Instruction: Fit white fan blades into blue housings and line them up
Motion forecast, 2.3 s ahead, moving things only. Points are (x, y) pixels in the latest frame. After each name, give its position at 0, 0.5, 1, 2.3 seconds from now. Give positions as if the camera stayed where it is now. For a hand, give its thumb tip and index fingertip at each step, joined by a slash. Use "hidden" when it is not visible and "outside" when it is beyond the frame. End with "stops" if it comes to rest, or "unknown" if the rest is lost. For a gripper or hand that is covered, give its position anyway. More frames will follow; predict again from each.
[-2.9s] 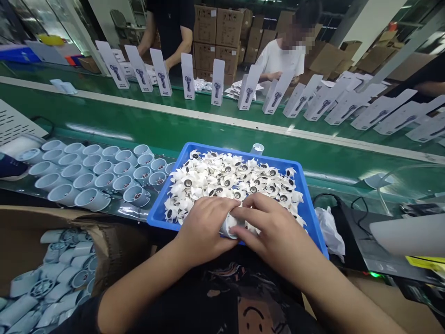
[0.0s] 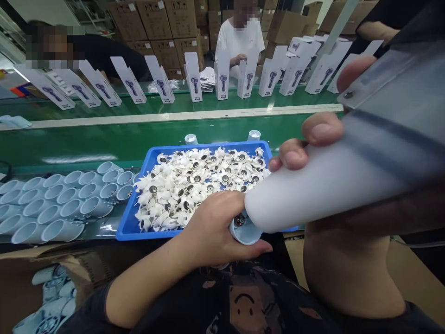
light blue housing: (244, 227) (226, 211) (166, 201) (143, 206)
large white tapered tool: (344, 167) (340, 166) (313, 191) (313, 191)
left hand: (274, 244)/(259, 211) (239, 228)/(235, 190) (184, 202)/(175, 188) (164, 209)/(141, 189)

